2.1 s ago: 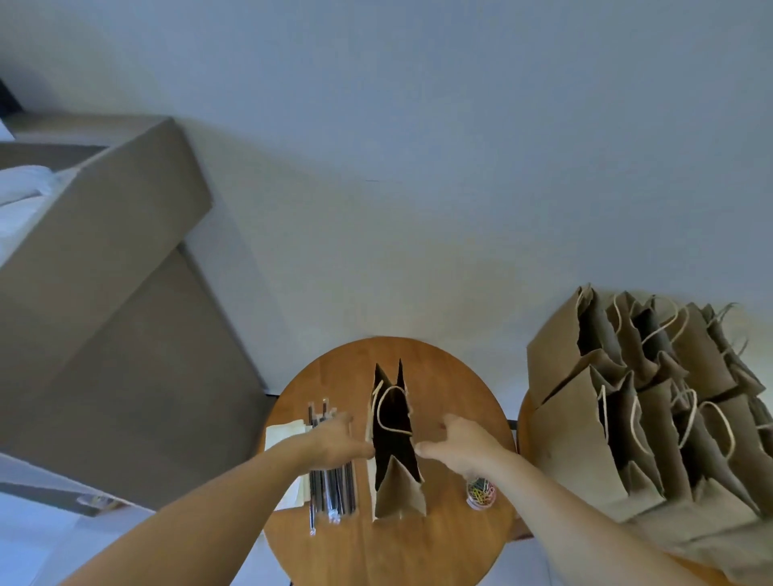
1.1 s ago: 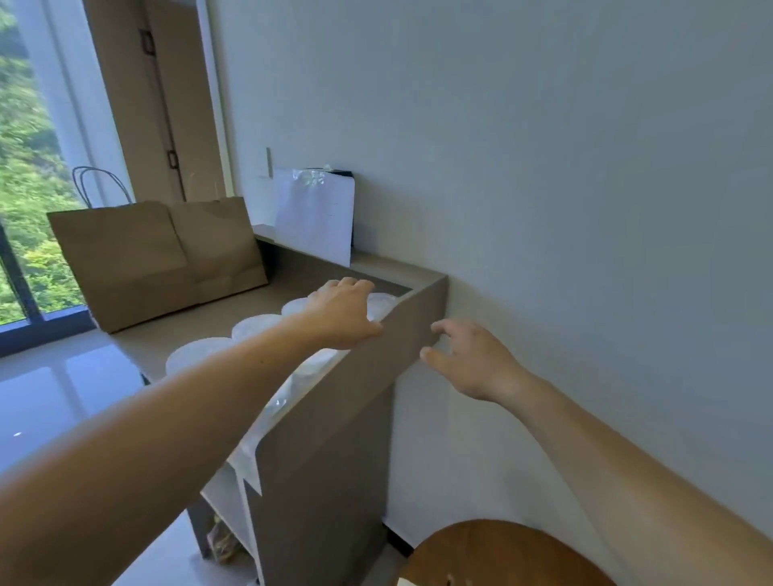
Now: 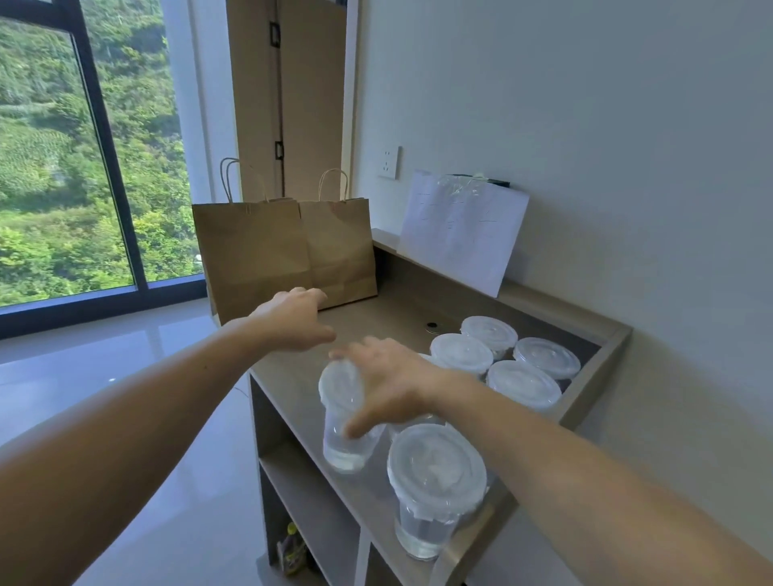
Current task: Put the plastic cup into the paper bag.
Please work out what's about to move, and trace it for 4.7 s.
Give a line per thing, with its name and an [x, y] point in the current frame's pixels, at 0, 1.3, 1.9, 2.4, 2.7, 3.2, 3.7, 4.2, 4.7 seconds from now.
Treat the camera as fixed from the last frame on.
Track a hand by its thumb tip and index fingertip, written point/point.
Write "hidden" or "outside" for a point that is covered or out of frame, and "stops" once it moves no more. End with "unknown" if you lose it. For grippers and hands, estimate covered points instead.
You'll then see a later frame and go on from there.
clear lidded plastic cup: [350, 417] outside outside outside outside outside outside outside outside
left hand: [330, 333]/[322, 294] outside outside outside outside outside outside outside outside
right hand: [343, 430]/[332, 352] outside outside outside outside outside outside outside outside

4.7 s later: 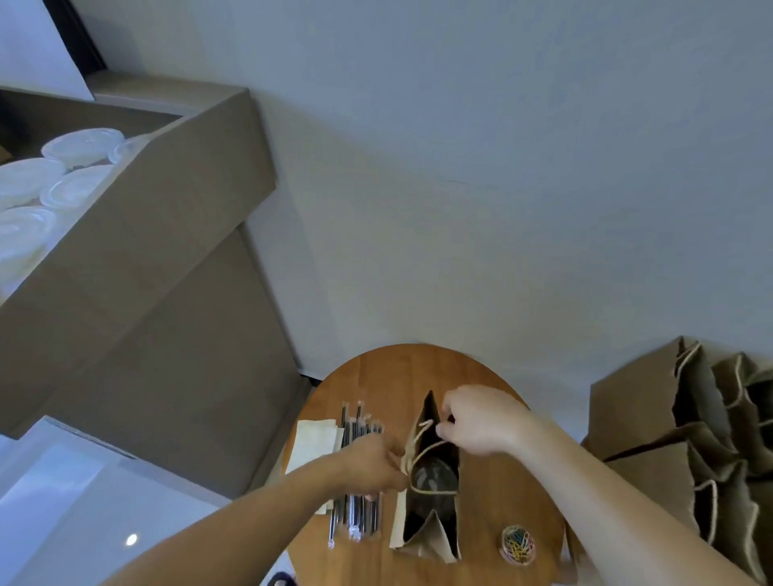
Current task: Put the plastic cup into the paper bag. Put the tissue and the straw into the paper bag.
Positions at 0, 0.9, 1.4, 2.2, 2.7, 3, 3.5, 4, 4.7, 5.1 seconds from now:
white tissue: [314, 449] [314, 449] [306, 464] [307, 462] [300, 463] [310, 451] [314, 455] [315, 448] [328, 361] [371, 344]
wrapped black straw: hidden hidden hidden hidden hidden hidden [378, 469] [375, 459] [331, 373] [372, 348]
left hand: [409, 482]/[410, 469] [292, 436]/[293, 426] [284, 444]/[286, 440] [283, 446]/[284, 437] [284, 446]/[283, 436] [301, 440]/[299, 435] [306, 442]/[309, 449] [306, 435]/[313, 438] [333, 359]/[335, 359] [373, 334]/[380, 323]
right hand: [438, 423]/[455, 433] [326, 448]/[337, 455] [332, 445]/[332, 458] [334, 433]/[336, 446] [316, 448]/[319, 450] [318, 436]/[323, 440] [378, 478]/[381, 474] [376, 469]/[375, 465] [331, 374]/[336, 378] [370, 350]/[375, 342]

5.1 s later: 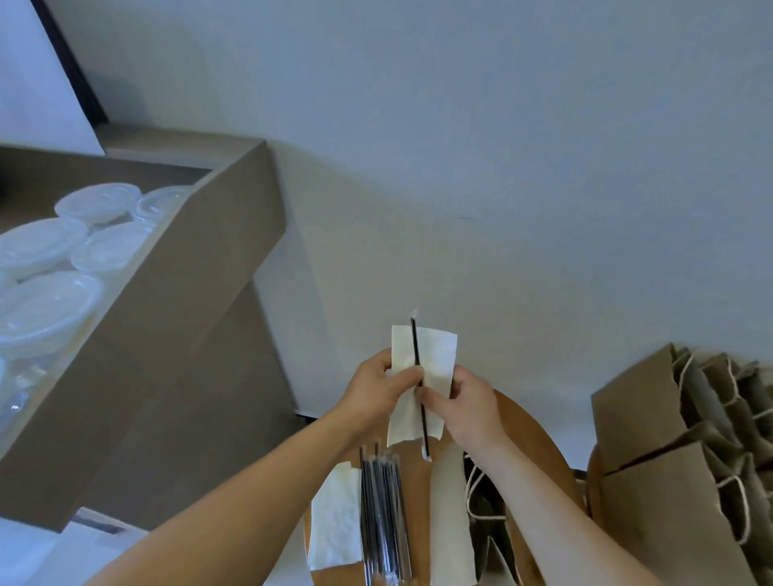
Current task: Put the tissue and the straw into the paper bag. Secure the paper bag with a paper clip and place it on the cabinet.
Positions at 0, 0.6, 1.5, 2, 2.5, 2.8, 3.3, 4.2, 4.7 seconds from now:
brown paper bag: [469, 520] [469, 520] [484, 504] [479, 507] [481, 516] [474, 514] [486, 510] [504, 486] [507, 484]
white tissue: [422, 382] [508, 367] [473, 514] [466, 523] [480, 515] hidden hidden hidden hidden
wrapped black straw: [420, 385] [504, 374] [480, 514] [472, 518] [481, 520] hidden hidden hidden hidden
left hand: [418, 371]/[421, 359] [460, 529]/[445, 480] [445, 483]/[447, 502] [434, 499]/[436, 510] [462, 514]/[460, 510] [499, 563]/[501, 523] [482, 484]/[478, 503] [490, 447]/[486, 458] [491, 449]/[495, 459]
right hand: [416, 387]/[420, 379] [500, 373]/[505, 368] [477, 497]/[470, 498] [467, 499]/[462, 499] [502, 435]/[514, 419] [500, 473]/[481, 502] [522, 474]/[511, 441] [582, 494]/[575, 492] [552, 565]/[557, 575]

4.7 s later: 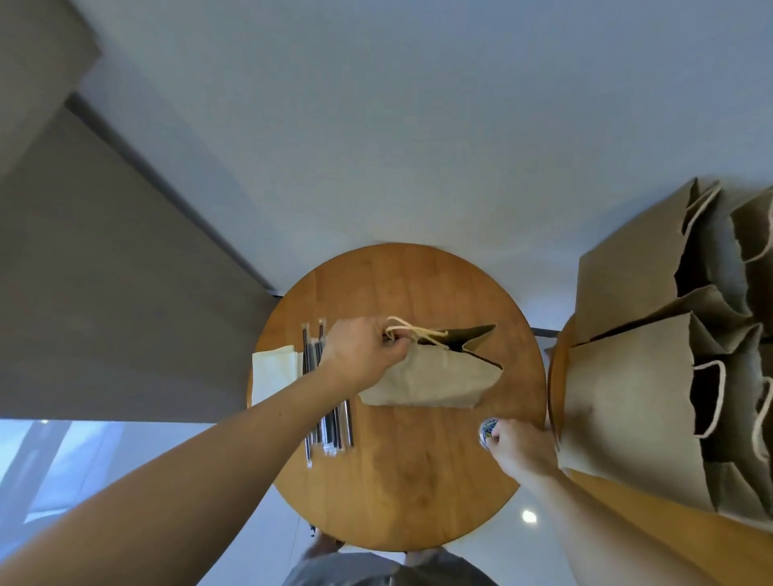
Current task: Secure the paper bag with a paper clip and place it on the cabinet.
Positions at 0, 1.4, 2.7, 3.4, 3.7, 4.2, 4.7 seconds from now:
brown paper bag: [431, 370] [423, 373] [409, 378] [412, 376] [402, 378] [416, 371] [383, 379]
yellow paper clip: hidden [449, 400] [405, 336] [407, 338] [402, 343] hidden hidden
left hand: [406, 337]/[401, 350] [408, 336]/[408, 342] [394, 328]/[390, 339] [397, 334]/[391, 345] [398, 338]/[395, 337] [351, 363]/[356, 350] [295, 362]/[296, 368]
right hand: [491, 435]/[496, 443] [448, 405]/[438, 397] [406, 332]/[401, 327] [406, 331]/[402, 328] [411, 352]/[403, 340] [470, 352]/[477, 343] [442, 333]/[442, 335]

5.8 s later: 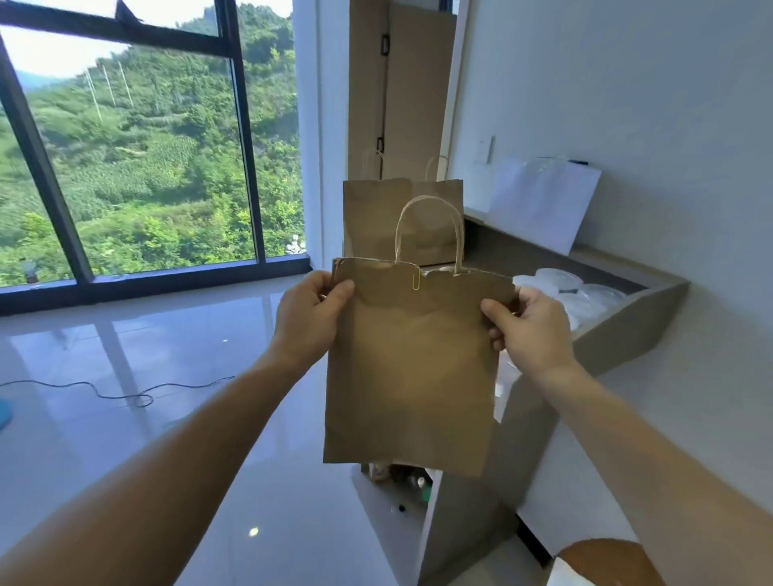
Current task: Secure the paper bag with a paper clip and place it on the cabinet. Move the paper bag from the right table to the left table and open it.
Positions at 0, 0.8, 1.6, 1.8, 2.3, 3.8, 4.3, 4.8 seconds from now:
brown paper bag: [413, 362] [412, 220] [445, 228] [451, 227] [445, 220] hidden hidden hidden
left hand: [348, 281]/[351, 289] [376, 170]/[375, 181] [428, 195]/[426, 202] [432, 200]/[430, 205] [436, 203]/[429, 182] outside outside outside
right hand: [484, 301]/[489, 307] [463, 174]/[459, 179] [482, 195]/[476, 196] [486, 196]/[480, 197] [480, 200]/[496, 198] outside outside unknown

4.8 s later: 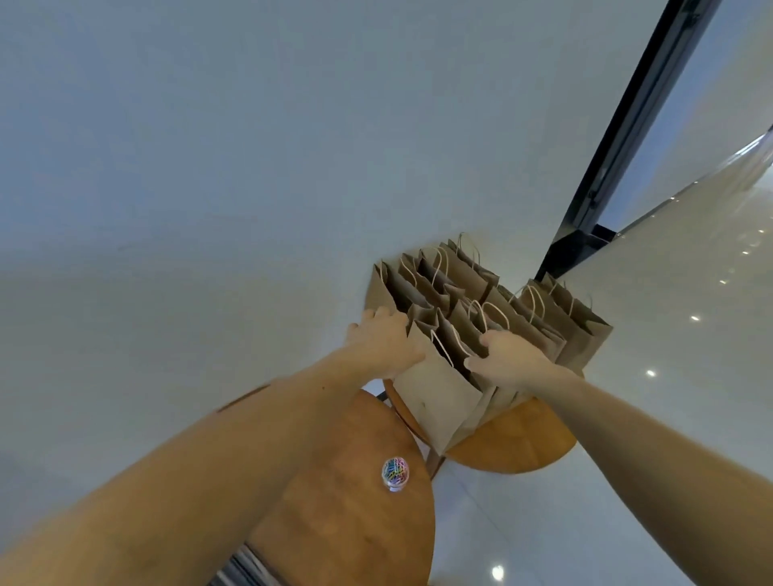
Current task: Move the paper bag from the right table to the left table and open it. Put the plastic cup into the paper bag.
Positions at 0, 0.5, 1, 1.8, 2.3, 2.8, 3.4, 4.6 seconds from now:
brown paper bag: [438, 387] [445, 378] [428, 378] [283, 470] [277, 460] [277, 456] [280, 459] hidden
left hand: [415, 346]/[405, 327] [437, 358]/[419, 343] [407, 360]/[392, 345] [256, 473]/[240, 462] [290, 449]/[279, 478] [219, 509]/[231, 525] [220, 472]/[187, 446] unknown
right hand: [465, 357]/[482, 356] [465, 376]/[480, 365] [460, 365]/[457, 367] [308, 456]/[312, 464] [283, 449]/[298, 449] [326, 414]/[332, 413] [286, 400]/[270, 373] unknown

